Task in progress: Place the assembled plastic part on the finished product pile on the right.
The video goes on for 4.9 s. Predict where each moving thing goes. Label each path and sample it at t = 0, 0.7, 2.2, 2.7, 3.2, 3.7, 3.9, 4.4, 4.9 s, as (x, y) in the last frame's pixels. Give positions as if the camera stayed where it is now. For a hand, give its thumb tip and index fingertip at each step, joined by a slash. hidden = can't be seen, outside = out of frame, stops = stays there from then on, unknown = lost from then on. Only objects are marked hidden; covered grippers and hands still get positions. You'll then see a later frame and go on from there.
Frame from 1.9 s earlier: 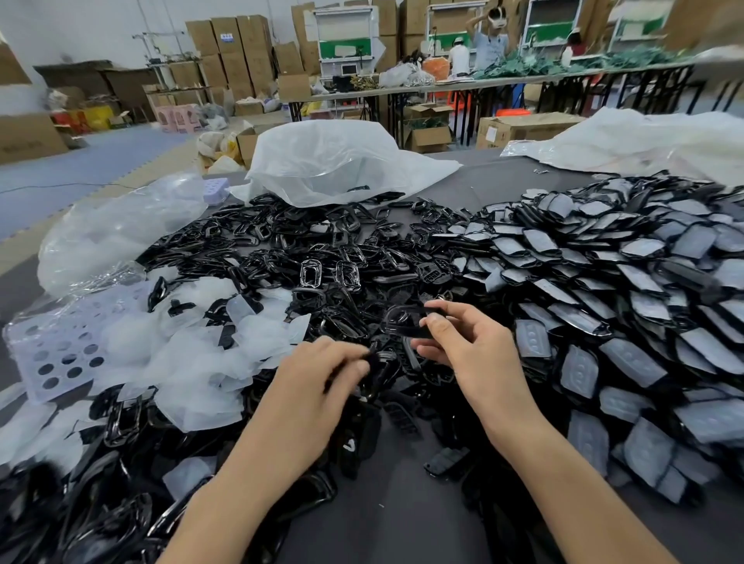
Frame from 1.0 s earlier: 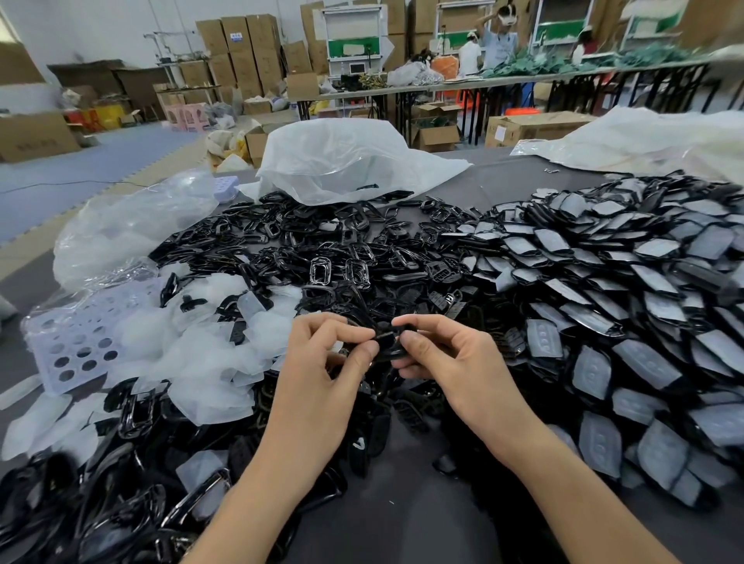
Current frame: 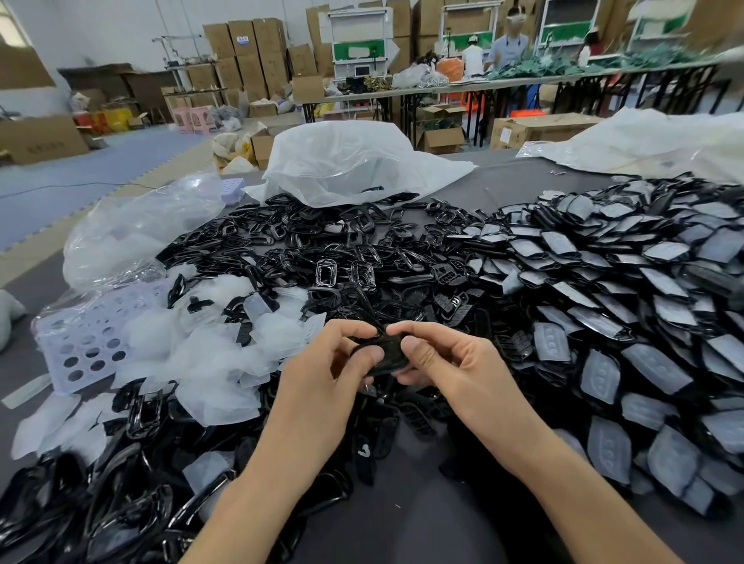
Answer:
black plastic key fob frame: (385, 351) (417, 333) (411, 343) (392, 343) (400, 346) (397, 360) (394, 360) (399, 367) (404, 368)
black button insert: (382, 355) (405, 332) hidden hidden hidden hidden hidden hidden hidden
translucent protective film: hidden hidden (394, 348) (385, 343) (392, 348) (395, 362) (392, 362) (397, 369) (403, 368)
left hand: (376, 350)/(380, 336) (291, 346)/(289, 340) (377, 343)/(376, 341) (371, 343)/(368, 329) (380, 354)/(397, 337) (388, 364)/(400, 359) stops
right hand: (399, 344)/(385, 328) (416, 335)/(422, 323) (401, 342)/(410, 332) (411, 328)/(397, 332) (404, 337)/(404, 331) (398, 350)/(395, 343) (399, 350)/(399, 351) (399, 363)/(408, 361) (416, 329)/(403, 345)

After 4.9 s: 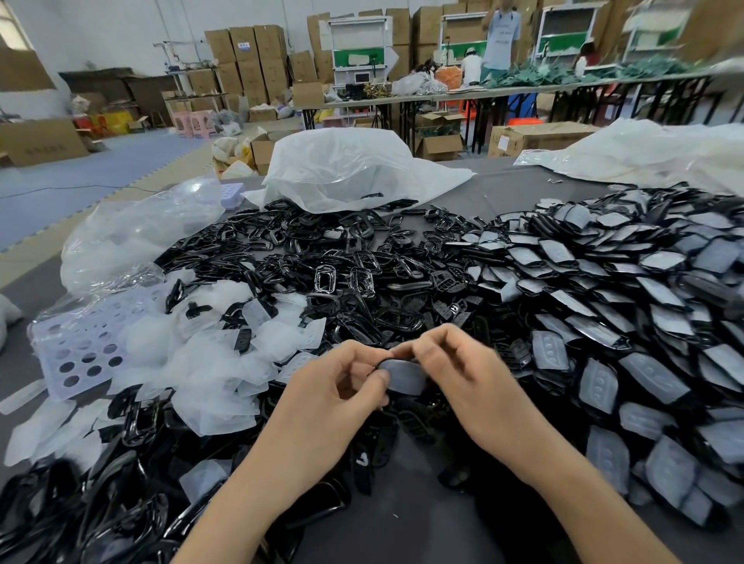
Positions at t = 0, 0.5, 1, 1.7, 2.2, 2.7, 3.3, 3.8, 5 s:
black plastic key fob frame: (402, 377) (396, 355) (400, 353) (403, 355) (391, 357) (390, 362) (405, 350) (404, 350) (413, 376)
translucent protective film: (401, 377) (393, 355) (397, 353) (395, 356) (387, 364) (388, 364) (398, 351) (397, 352) (412, 377)
left hand: (385, 375)/(397, 365) (375, 360)/(384, 351) (380, 357)/(388, 348) (382, 361)/(392, 353) (387, 366)/(395, 359) (374, 366)/(383, 352) (382, 356)/(393, 348) (382, 355)/(392, 348) (392, 367)/(416, 338)
right hand: (414, 338)/(402, 354) (409, 342)/(396, 336) (410, 342)/(394, 334) (402, 348)/(397, 336) (397, 357)/(402, 356) (403, 356)/(408, 355) (412, 342)/(388, 336) (414, 337)/(387, 333) (397, 363)/(405, 357)

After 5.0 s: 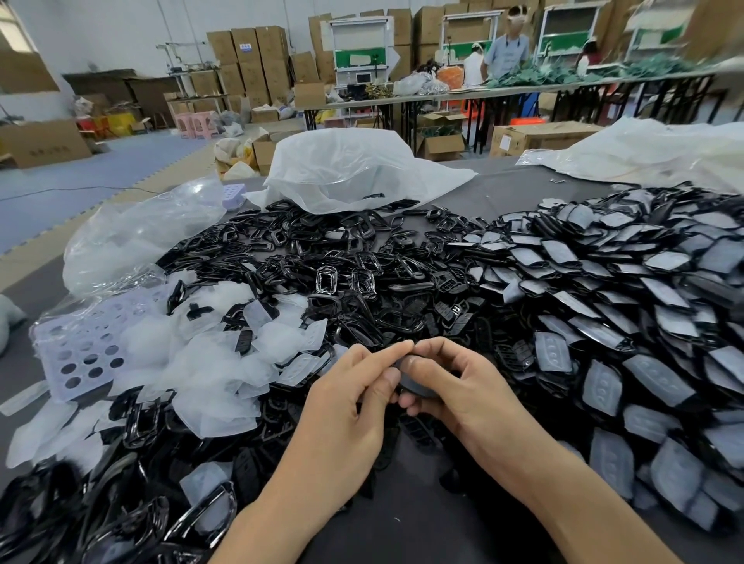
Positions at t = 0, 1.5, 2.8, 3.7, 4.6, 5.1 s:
black plastic key fob frame: (415, 378) (402, 366) hidden hidden hidden hidden
translucent protective film: (414, 379) (398, 366) hidden hidden hidden hidden
black button insert: hidden hidden hidden hidden (368, 342) (376, 356)
left hand: (394, 369)/(417, 340) (374, 359)/(388, 359) (346, 349)/(350, 357) (326, 337)/(345, 319) (353, 344)/(373, 365) (374, 365)/(378, 338)
right hand: (398, 365)/(406, 359) (396, 369)/(389, 344) (411, 342)/(406, 336) (425, 329)/(407, 313) (403, 335)/(400, 322) (401, 340)/(400, 325)

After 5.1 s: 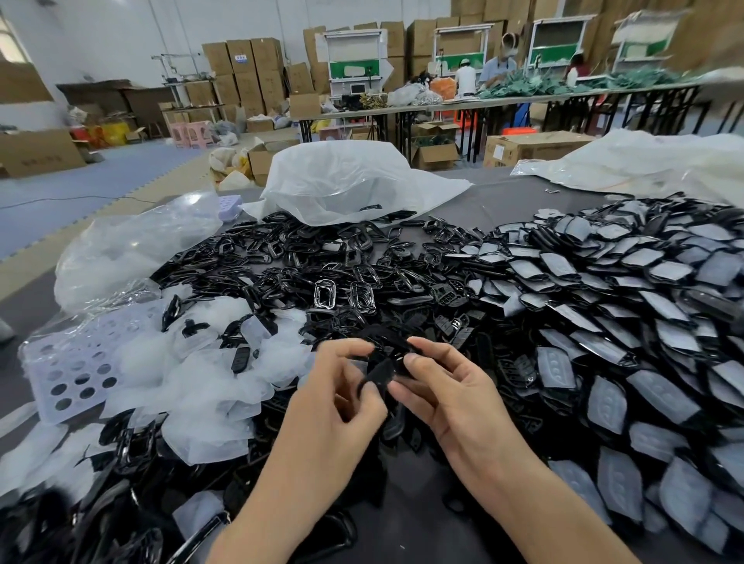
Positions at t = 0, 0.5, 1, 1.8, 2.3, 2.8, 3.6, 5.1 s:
black plastic key fob frame: (389, 343) (368, 359) (358, 368) (421, 344) (413, 344) (409, 342) (408, 352) (397, 367)
black button insert: (378, 376) (369, 367) (360, 369) (408, 340) (402, 340) (402, 337) (401, 346) hidden
translucent protective film: hidden hidden hidden (337, 368) (349, 354) (387, 380) (384, 373) (391, 367)
left hand: (375, 385)/(380, 358) (354, 358)/(354, 350) (349, 355)/(350, 339) (322, 382)/(319, 365) (337, 360)/(339, 356) (393, 394)/(396, 361) (374, 369)/(386, 353) (382, 370)/(386, 365)
right hand: (402, 358)/(401, 343) (388, 369)/(384, 356) (383, 368)/(373, 352) (415, 350)/(416, 335) (411, 350)/(411, 334) (407, 350)/(404, 333) (404, 357)/(407, 342) (386, 364)/(379, 354)

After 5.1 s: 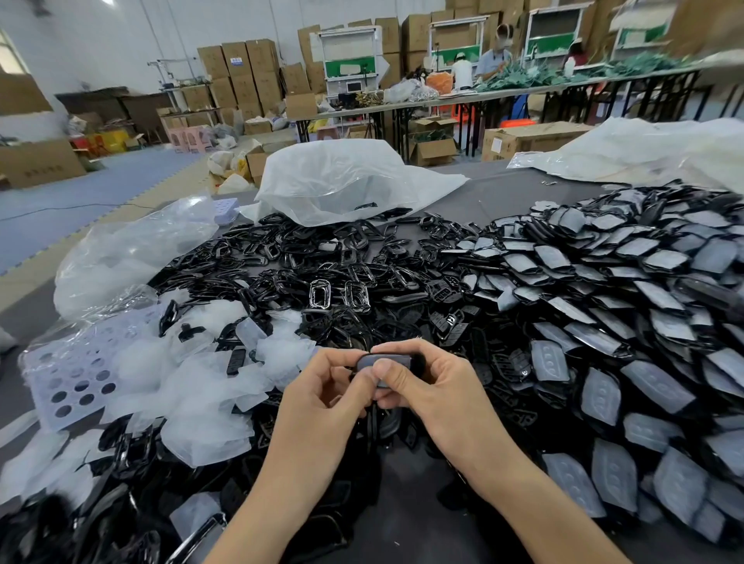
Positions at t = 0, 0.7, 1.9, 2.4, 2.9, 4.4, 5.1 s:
black plastic key fob frame: (388, 365) (385, 366) (420, 372) (372, 376) (620, 292) stops
translucent protective film: (382, 365) (379, 367) (419, 372) (370, 376) (620, 290) stops
left hand: (373, 369)/(376, 364) (360, 368)/(371, 363) (404, 412)/(438, 393) (349, 362)/(363, 365) (401, 403)/(398, 376) (315, 346)/(315, 339) (312, 358)/(324, 325)
right hand: (376, 363)/(370, 353) (386, 356)/(374, 350) (403, 355)/(433, 364) (379, 367)/(363, 355) (574, 268)/(635, 259) (432, 332)/(433, 319) (451, 326)/(440, 315)

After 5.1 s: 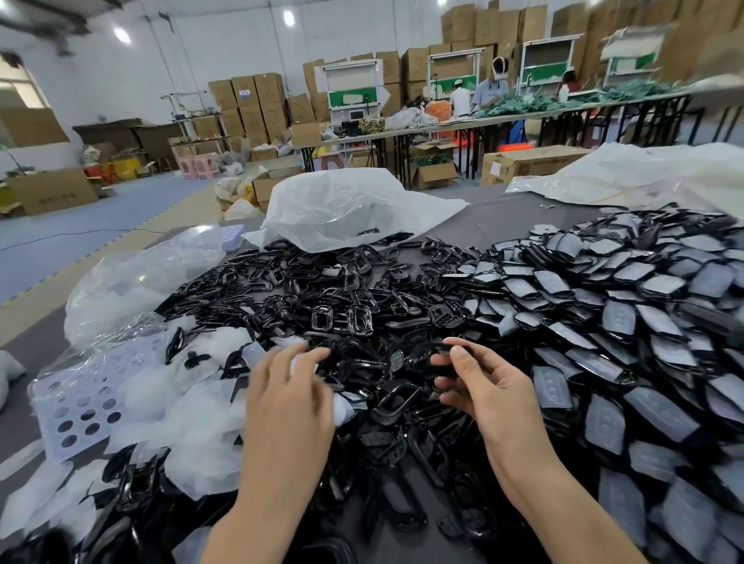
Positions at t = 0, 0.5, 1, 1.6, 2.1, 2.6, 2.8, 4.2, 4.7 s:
black plastic key fob frame: (423, 358) (439, 356) (401, 375) (388, 393) (418, 370) (422, 360) (402, 369) (376, 386) (391, 388)
black button insert: hidden hidden (375, 381) (382, 390) (407, 368) (410, 358) (394, 367) (368, 382) hidden
translucent protective film: hidden hidden hidden hidden hidden (330, 352) (361, 380) (379, 396) (385, 389)
left hand: (318, 386)/(329, 352) (381, 356)/(382, 355) (376, 384)/(369, 368) (376, 390)/(385, 375) (309, 364)/(301, 360) (305, 342)/(313, 347) (355, 374)/(347, 342) (369, 385)/(364, 371) (371, 391)/(374, 378)
right hand: (454, 352)/(443, 342) (465, 350)/(451, 340) (422, 372)/(409, 360) (391, 389)/(383, 377) (424, 368)/(422, 360) (423, 360)/(420, 353) (406, 366)/(400, 356) (383, 390)/(384, 388) (401, 380)/(390, 372)

